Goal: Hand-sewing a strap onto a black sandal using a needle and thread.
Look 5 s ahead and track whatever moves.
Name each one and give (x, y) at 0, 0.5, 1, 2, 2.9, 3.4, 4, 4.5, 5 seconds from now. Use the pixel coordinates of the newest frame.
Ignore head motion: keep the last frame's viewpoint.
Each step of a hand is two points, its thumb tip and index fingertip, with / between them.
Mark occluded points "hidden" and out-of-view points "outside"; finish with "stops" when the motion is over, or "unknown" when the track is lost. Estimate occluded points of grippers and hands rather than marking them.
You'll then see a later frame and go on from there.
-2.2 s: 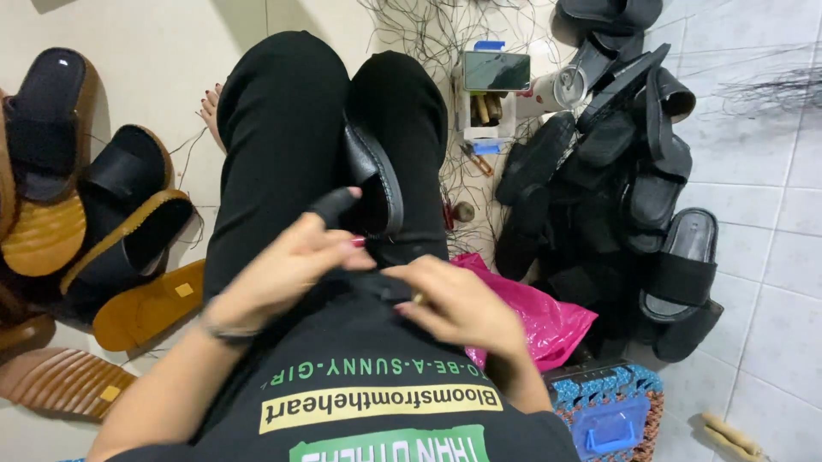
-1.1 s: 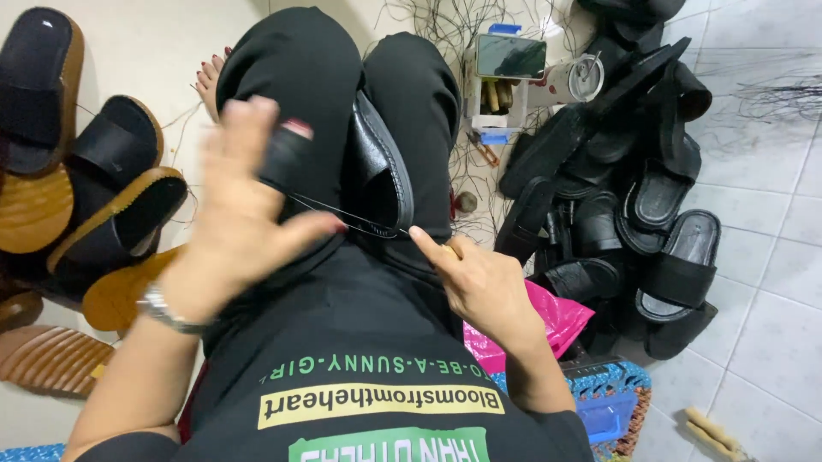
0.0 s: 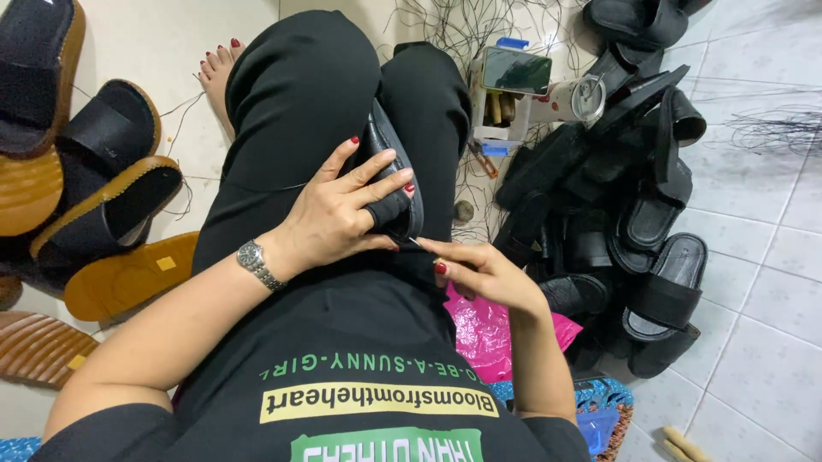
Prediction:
wooden-handled sewing awl: (443, 257) (430, 250) (430, 252) (460, 289) (454, 272) (457, 271) (403, 289) (513, 269) (433, 260)
black sewing thread: hidden hidden (376, 233) (396, 256) (398, 261) (403, 261) (298, 227) (408, 247) (387, 249)
left hand: (401, 242)/(394, 203) (398, 244)/(389, 210) (361, 264)/(363, 248) (360, 223)/(363, 216) (393, 241)/(387, 228) (395, 243)/(390, 234) (382, 243)/(381, 246) (342, 236)/(344, 223) (383, 207)/(354, 221)
right hand: (440, 266)/(420, 242) (427, 259)/(410, 236) (422, 268)/(418, 246) (421, 293)/(445, 261) (412, 271)/(419, 276) (419, 272)/(425, 279) (394, 256)/(385, 255) (505, 248)/(504, 229) (405, 240)/(399, 250)

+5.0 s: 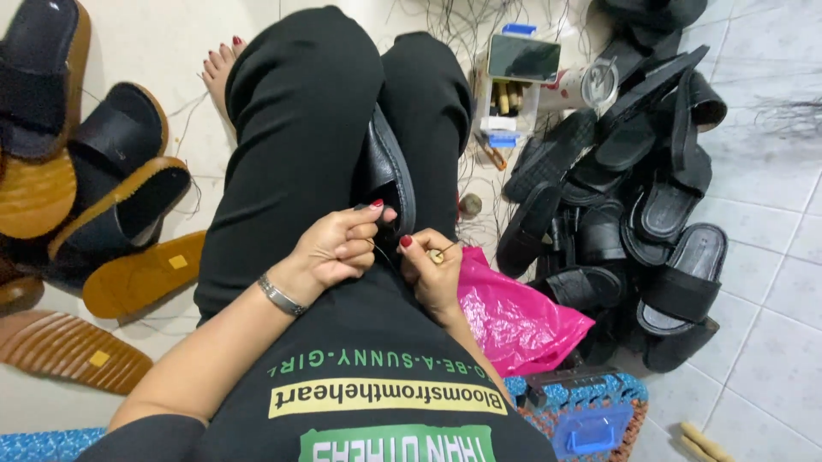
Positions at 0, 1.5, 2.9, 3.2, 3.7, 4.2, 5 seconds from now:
wooden-handled sewing awl: (435, 257) (437, 252) (422, 252) (420, 256) (415, 250) (455, 285) (433, 281)
black sewing thread: (389, 246) hidden (390, 248) (378, 246) (388, 246) (403, 260) (380, 257)
left hand: (384, 205)/(354, 219) (399, 243)/(396, 200) (372, 284)/(379, 270) (360, 257)/(363, 253) (379, 253)/(381, 242) (382, 250)/(387, 240) (370, 242)/(362, 258)
right hand: (407, 237)/(402, 247) (442, 270)/(416, 239) (423, 265)/(418, 249) (424, 264)/(417, 249) (427, 263)/(412, 247) (418, 287)/(430, 262) (404, 271)/(392, 262)

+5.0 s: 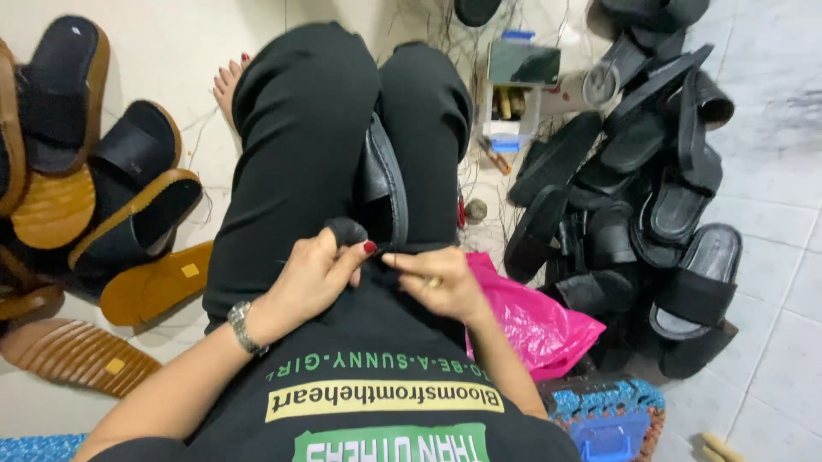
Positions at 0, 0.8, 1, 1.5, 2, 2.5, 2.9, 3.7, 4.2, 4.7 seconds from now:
black slide sandal: (384, 180) (384, 180) (383, 170) (385, 127) (386, 118) (386, 127) (387, 121) (389, 118) (383, 115) (386, 125)
wooden-handled sewing awl: (430, 281) (610, 256) (433, 216) (447, 249) (435, 248) (451, 252) (446, 249) (440, 244) (414, 238) (424, 252)
black sewing thread: (379, 258) (295, 202) (284, 198) (387, 238) (392, 227) (325, 219) (379, 232) hidden hidden (369, 234)
left hand: (369, 243)/(361, 260) (207, 150)/(172, 178) (384, 249)/(354, 238) (376, 245)/(336, 264) (379, 195)/(363, 208) (182, 154)/(155, 174) (398, 253)/(383, 199) (401, 235)/(399, 183) (393, 232)/(391, 180) (356, 264)/(339, 263)
right hand: (402, 271)/(390, 263) (595, 225)/(598, 223) (412, 199)/(426, 161) (410, 236)/(409, 226) (401, 230)/(402, 241) (446, 264)/(424, 234) (445, 260)/(416, 230) (441, 253)/(420, 230) (419, 244)/(402, 229) (422, 263)/(422, 246)

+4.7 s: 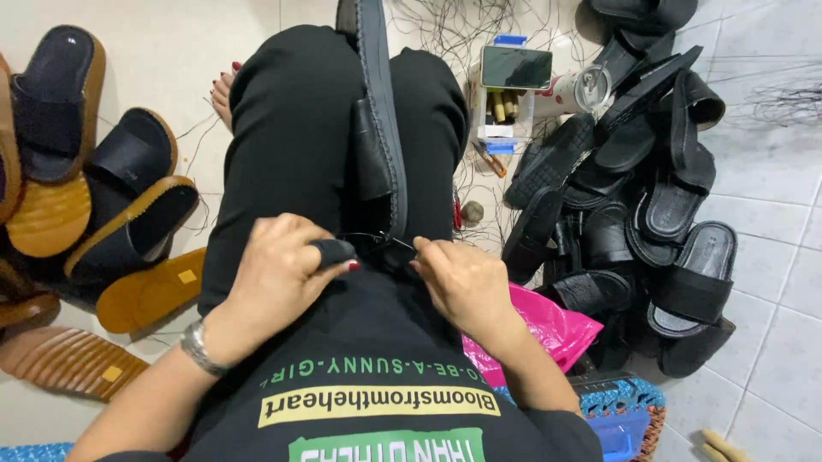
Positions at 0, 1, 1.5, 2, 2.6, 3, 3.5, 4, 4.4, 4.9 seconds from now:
wooden-handled sewing awl: (419, 252) (414, 249) (409, 246) (434, 274) (432, 271) (431, 268) (436, 271) (412, 280) (406, 284) (610, 255)
black sewing thread: (363, 235) (363, 235) (377, 239) (406, 253) (394, 251) (399, 252) (384, 249) (379, 241) (376, 238) (410, 241)
left hand: (351, 266)/(334, 265) (354, 274)/(343, 276) (367, 242)/(368, 229) (381, 236)/(387, 222) (386, 242)/(385, 215) (390, 249)/(388, 219) (381, 259)/(382, 219) (381, 260)/(374, 200) (368, 251)/(365, 193) (375, 234)/(373, 197)
right hand: (418, 263)/(417, 246) (416, 260)/(409, 242) (414, 254)/(407, 240) (451, 303)/(433, 265) (403, 255)/(402, 252) (402, 251)/(418, 272) (399, 267)/(395, 264) (394, 249)/(390, 251) (391, 245)/(390, 246) (594, 229)/(626, 208)

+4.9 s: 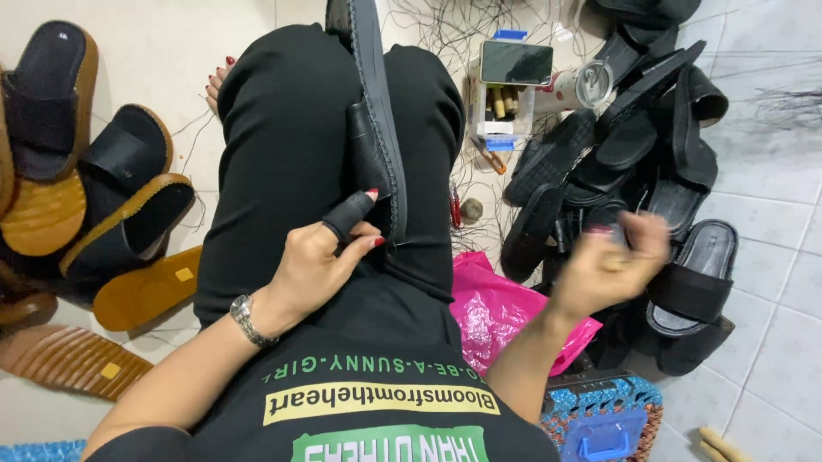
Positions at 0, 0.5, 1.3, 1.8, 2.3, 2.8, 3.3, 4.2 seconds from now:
wooden-handled sewing awl: (614, 261) (448, 256) (431, 265) (425, 252) (435, 258) (437, 250) (427, 248) (413, 240)
black sewing thread: (411, 244) (351, 213) (385, 249) (384, 231) (327, 238) hidden hidden hidden
left hand: (375, 237)/(373, 200) (294, 187)/(298, 178) (373, 234)/(345, 263) (372, 208)/(357, 220) (165, 177)/(132, 189) (391, 240)/(389, 184) (391, 239)/(386, 184) (395, 243)/(355, 215)
right hand: (598, 234)/(631, 213) (417, 242)/(414, 240) (400, 250)/(401, 250) (395, 239)/(394, 247) (438, 271)/(414, 240) (435, 263)/(408, 234) (419, 258)/(403, 235) (406, 250)/(400, 230)

